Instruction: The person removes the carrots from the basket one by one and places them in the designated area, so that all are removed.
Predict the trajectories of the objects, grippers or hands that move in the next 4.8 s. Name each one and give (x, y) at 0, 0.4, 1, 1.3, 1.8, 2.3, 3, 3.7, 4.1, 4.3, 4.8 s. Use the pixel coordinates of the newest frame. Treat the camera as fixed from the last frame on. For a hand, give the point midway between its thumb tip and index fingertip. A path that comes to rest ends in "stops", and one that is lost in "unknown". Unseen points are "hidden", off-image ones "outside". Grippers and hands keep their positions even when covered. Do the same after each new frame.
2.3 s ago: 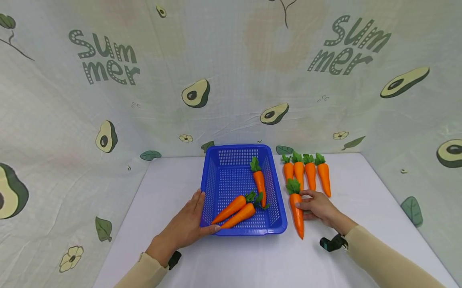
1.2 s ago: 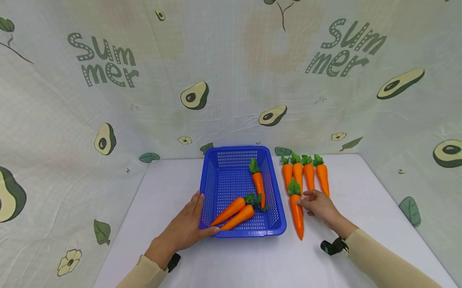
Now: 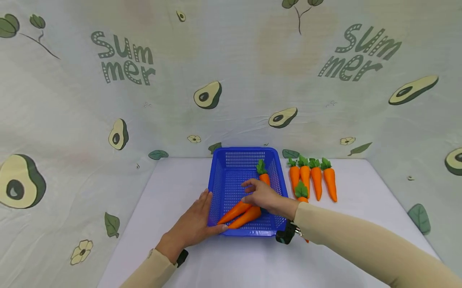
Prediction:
orange toy carrot with green leaves: (236, 211) (234, 205) (224, 202) (224, 202) (221, 199) (223, 193) (230, 179) (243, 176) (257, 172) (267, 170) (295, 172)
right hand: (243, 195) (243, 199) (236, 199) (233, 199) (223, 193) (224, 184) (231, 170) (246, 166) (261, 162) (272, 160) (300, 163)

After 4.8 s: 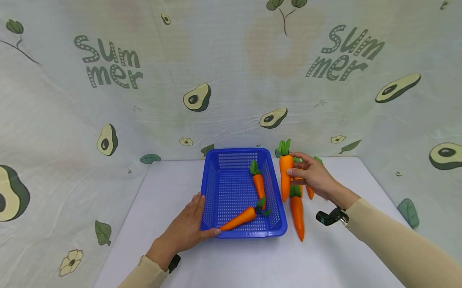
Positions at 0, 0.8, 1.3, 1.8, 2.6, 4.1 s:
orange toy carrot with green leaves: (286, 172) (313, 206) (312, 209) (312, 211) (311, 212) (307, 199)
right hand: (291, 163) (316, 197) (316, 201) (315, 203) (314, 203) (255, 195)

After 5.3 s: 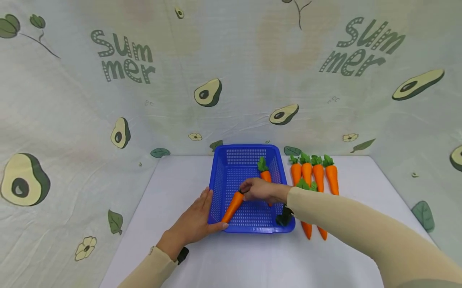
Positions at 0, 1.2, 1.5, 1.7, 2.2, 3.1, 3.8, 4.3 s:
orange toy carrot with green leaves: (235, 205) (225, 201) (226, 202) (223, 200) (221, 197) (223, 183) (235, 173) (248, 170)
right hand: (242, 196) (235, 194) (231, 196) (227, 196) (223, 191) (225, 177) (238, 166) (252, 162)

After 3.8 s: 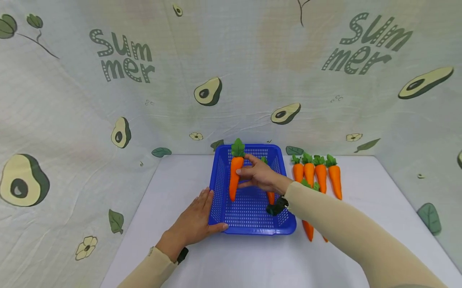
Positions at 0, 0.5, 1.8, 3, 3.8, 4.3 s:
orange toy carrot with green leaves: (235, 173) (250, 170) (295, 165) (354, 199) (347, 215) (346, 214)
right hand: (238, 166) (252, 162) (295, 156) (349, 189) (345, 206) (343, 205)

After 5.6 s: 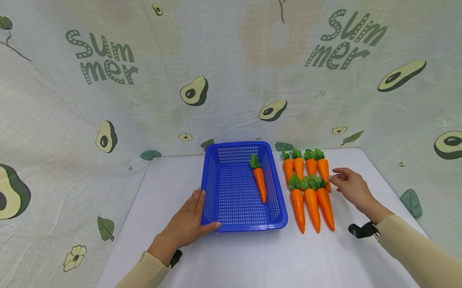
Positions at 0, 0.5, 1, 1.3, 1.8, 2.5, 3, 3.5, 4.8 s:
orange toy carrot with green leaves: (260, 180) (260, 180) (260, 180) (258, 181) (251, 181) (223, 185) (216, 184) (216, 184) (222, 175)
right hand: (334, 175) (285, 151) (251, 150) (250, 155) (246, 164) (227, 177) (220, 179) (217, 181) (222, 169)

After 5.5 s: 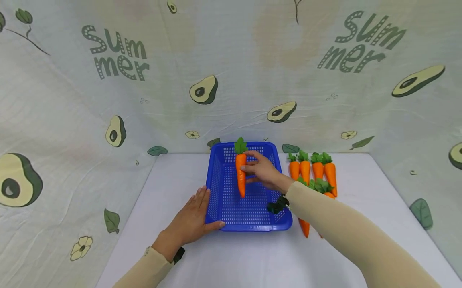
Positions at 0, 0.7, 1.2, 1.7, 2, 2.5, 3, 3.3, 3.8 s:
orange toy carrot with green leaves: (241, 169) (269, 166) (297, 171) (333, 189) (349, 202) (347, 208) stops
right hand: (243, 161) (273, 157) (300, 162) (335, 181) (353, 193) (351, 200) stops

